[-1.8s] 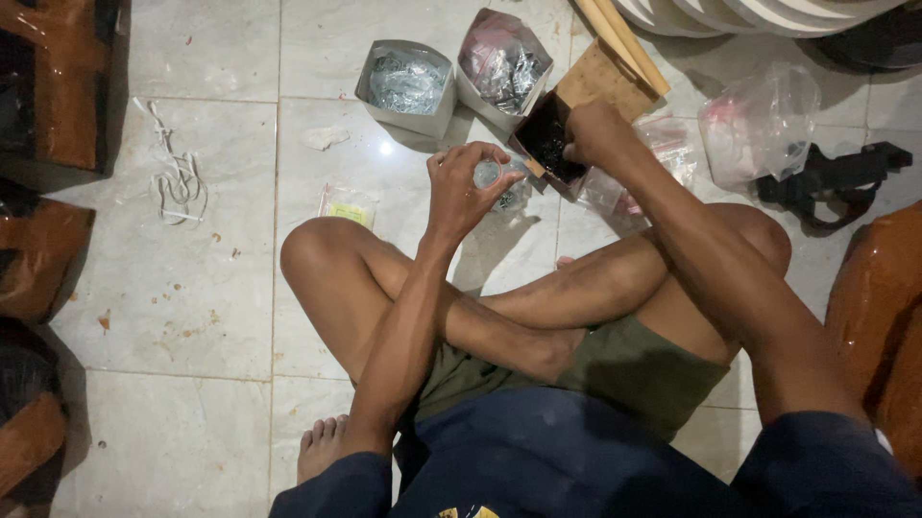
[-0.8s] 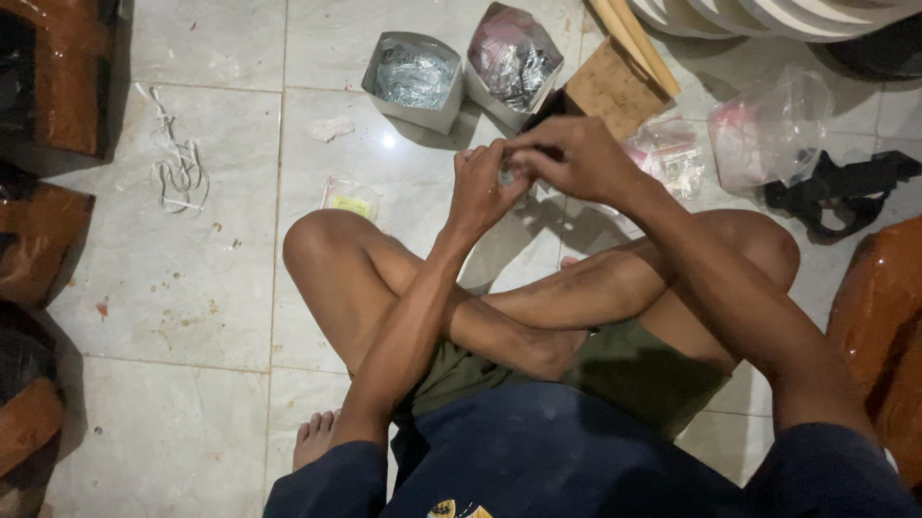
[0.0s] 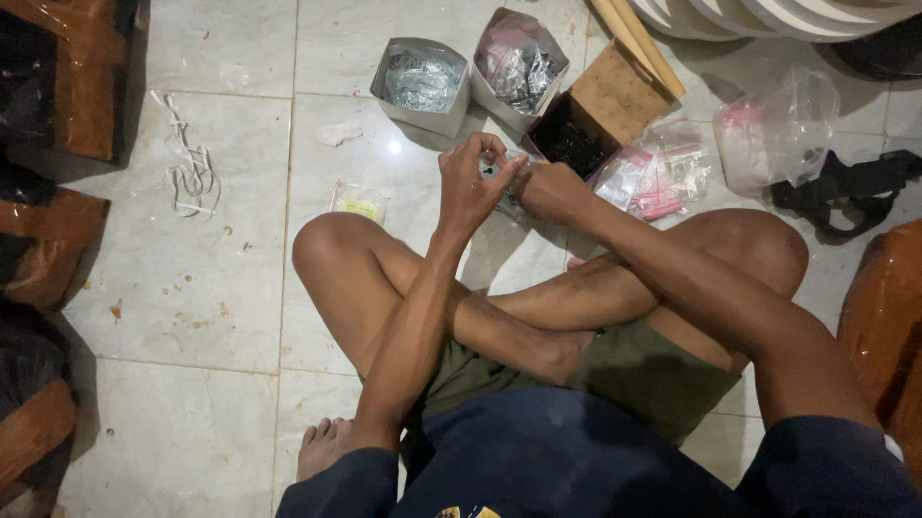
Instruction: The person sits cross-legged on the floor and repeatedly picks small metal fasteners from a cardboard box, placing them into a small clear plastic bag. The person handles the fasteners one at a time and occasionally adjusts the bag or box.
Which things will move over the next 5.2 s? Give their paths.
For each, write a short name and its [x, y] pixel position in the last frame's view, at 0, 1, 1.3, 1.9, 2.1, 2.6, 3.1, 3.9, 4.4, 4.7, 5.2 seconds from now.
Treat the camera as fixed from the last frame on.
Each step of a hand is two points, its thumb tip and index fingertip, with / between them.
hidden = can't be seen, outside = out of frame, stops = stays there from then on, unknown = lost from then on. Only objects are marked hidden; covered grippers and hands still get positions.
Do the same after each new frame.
small clear zip bag: [491, 167] [474, 161] [470, 162] [488, 169] [500, 173] [509, 172] [486, 176] [506, 158] [516, 182] [531, 143] hidden
small metal screw: hidden hidden hidden [517, 145] [498, 161] hidden hidden hidden hidden hidden hidden
left hand: [526, 159]/[502, 152] [501, 147]/[484, 144] [500, 148]/[482, 146] [512, 160]/[499, 152] [522, 169]/[509, 155] [501, 171]/[487, 158] [473, 141]/[449, 130] [495, 141]/[497, 145] [512, 183]/[511, 180] [480, 163]/[482, 161] [476, 168]/[478, 165]
right hand: [516, 190]/[527, 189] [516, 194]/[524, 186] [517, 200]/[522, 204] [527, 148]/[527, 140] [510, 171]/[509, 160] [512, 173]/[520, 167] [495, 173]/[495, 166] [518, 148]/[525, 146] [520, 196]/[529, 196] [533, 146]/[534, 148] [624, 145]/[642, 141]

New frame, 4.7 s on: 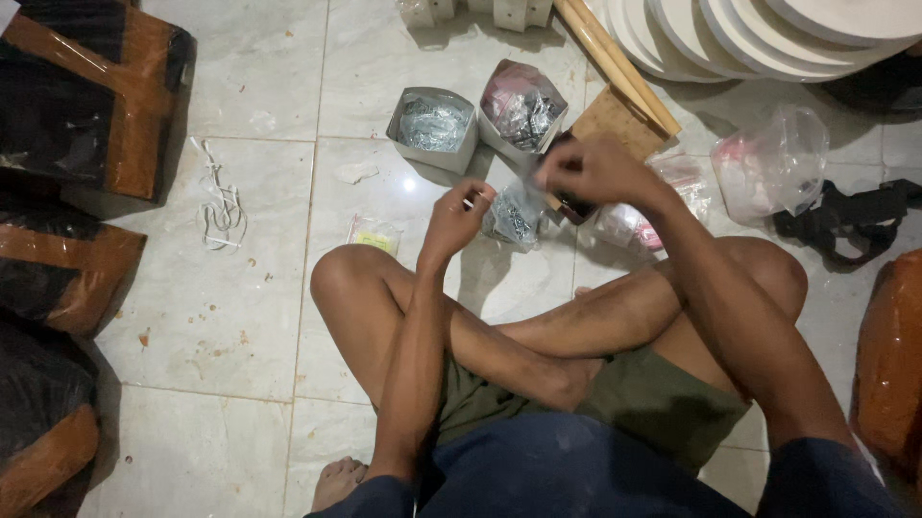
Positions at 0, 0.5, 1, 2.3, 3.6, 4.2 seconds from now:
small clear zip bag: hidden hidden hidden [510, 194] [471, 190] [481, 196]
right hand: [538, 180]/[539, 183] [627, 179]/[644, 175] [639, 169]/[649, 170] [633, 203]/[651, 201] [519, 262]/[546, 260] [634, 207]/[668, 197]

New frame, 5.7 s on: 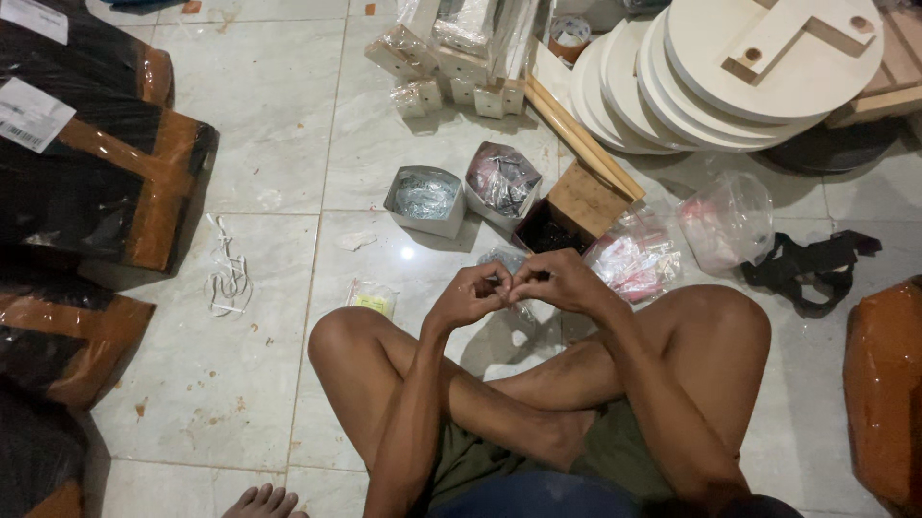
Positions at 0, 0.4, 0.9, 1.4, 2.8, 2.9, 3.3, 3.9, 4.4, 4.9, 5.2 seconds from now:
small clear zip bag: [511, 295] [516, 301] [512, 281] [507, 274] [498, 268] [497, 267] [503, 271] [470, 259] [477, 263] [496, 267] [474, 257]
left hand: [512, 294]/[509, 289] [512, 305]/[508, 302] [514, 293]/[504, 226] [523, 274]/[500, 256] [523, 273]/[504, 265] [520, 267]/[502, 265] [520, 280]/[505, 260] [502, 252]/[478, 255] [507, 258]/[485, 260] [522, 266]/[503, 262] [502, 250]/[483, 254]
right hand: [508, 297]/[511, 287] [519, 312]/[528, 304] [520, 295]/[508, 277] [522, 288]/[502, 266] [509, 259]/[504, 248] [514, 262]/[507, 250] [505, 270]/[505, 263] [517, 282]/[520, 290] [512, 269]/[517, 271] [510, 244]/[509, 248] [519, 286]/[528, 283]

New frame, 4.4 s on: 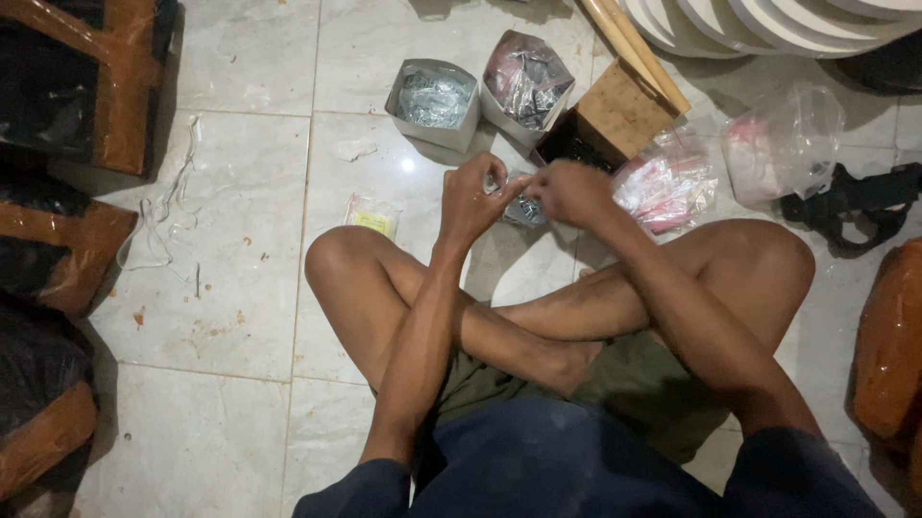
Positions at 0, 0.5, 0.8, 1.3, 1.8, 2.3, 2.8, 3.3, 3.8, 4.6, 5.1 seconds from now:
small clear zip bag: [494, 183] [515, 188] [491, 176] [489, 179] [492, 180] [494, 180] [496, 182] [500, 184] [512, 189] [524, 181] [536, 159]
left hand: [530, 179]/[503, 179] [545, 188]/[523, 182] [524, 169]/[502, 172] [524, 170]/[500, 174] [524, 172]/[502, 177] [525, 176]/[502, 178] [528, 177]/[504, 179] [529, 178]/[505, 180] [543, 204]/[511, 176] [522, 180]/[519, 184] [517, 165]/[517, 160]
right hand: [530, 190]/[535, 193] [535, 162]/[533, 167] [535, 210]/[545, 206] [539, 200]/[543, 197] [533, 204]/[538, 210] [531, 208]/[537, 220] [530, 205]/[539, 216] [537, 172]/[538, 168] [510, 208]/[514, 192] [538, 182]/[528, 162] [547, 152]/[552, 145]

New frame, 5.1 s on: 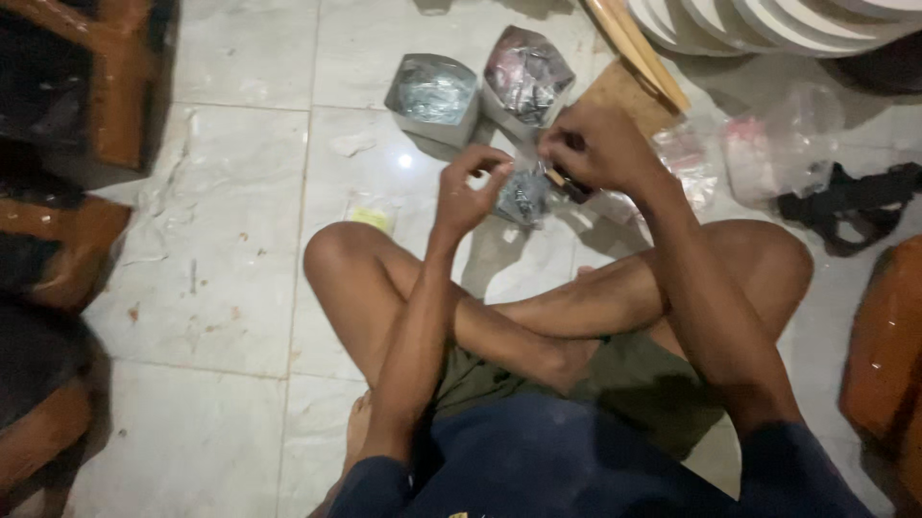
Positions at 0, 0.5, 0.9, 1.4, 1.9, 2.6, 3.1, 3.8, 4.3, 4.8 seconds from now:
small clear zip bag: [530, 158] [556, 105] hidden hidden hidden hidden hidden hidden hidden hidden
small clear zip bag: hidden hidden hidden hidden hidden hidden [678, 125] [521, 183] stops
left hand: [511, 164]/[511, 159] [479, 151]/[481, 148] [483, 151]/[486, 150] [482, 155]/[483, 153] [481, 154]/[483, 149] [489, 163]/[495, 158] [501, 168]/[506, 163] [506, 169]/[510, 169] [525, 184]/[511, 206] [522, 176]/[516, 168]
right hand: [541, 151]/[546, 144] [572, 95]/[558, 83] [638, 167]/[636, 162] [636, 179]/[673, 181] [656, 176]/[683, 172] [687, 141]/[693, 151] [686, 122]/[683, 119] [543, 174]/[534, 158] [519, 199]/[511, 170] [522, 180]/[523, 149]

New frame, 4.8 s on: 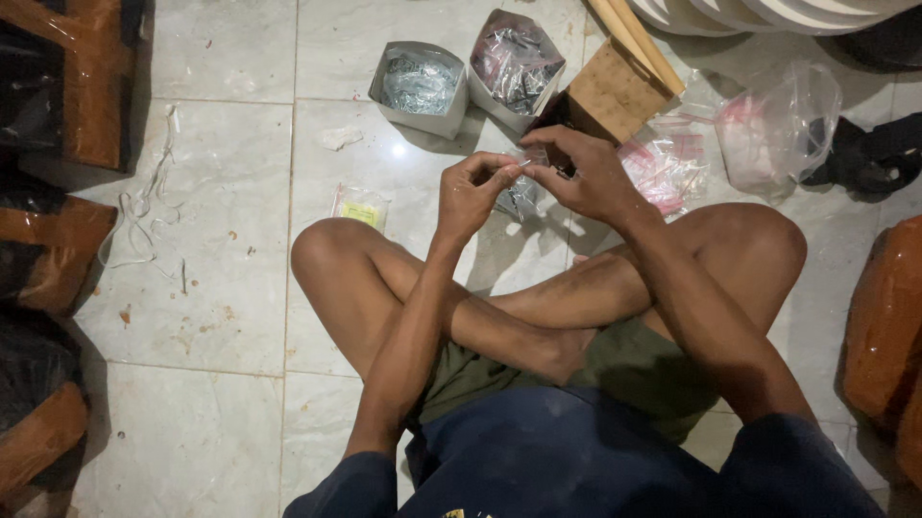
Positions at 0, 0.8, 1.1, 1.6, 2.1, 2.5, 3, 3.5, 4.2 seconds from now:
small clear zip bag: [521, 176] [517, 180] [507, 165] [502, 180] [510, 166] [512, 177] stops
left hand: [521, 166]/[515, 158] [513, 168]/[516, 166] [523, 180]/[497, 130] [530, 189]/[522, 175] [499, 172]/[489, 121] [522, 193]/[520, 153] [539, 196]/[508, 168] [543, 201]/[512, 181] [540, 188]/[513, 175]
right hand: [521, 170]/[521, 138] [528, 212]/[535, 194] [532, 162]/[533, 168] [513, 182]/[510, 164] [520, 160]/[525, 182] [521, 175]/[521, 197] [569, 164]/[571, 137] [569, 149]/[567, 143] [531, 177]/[523, 168]

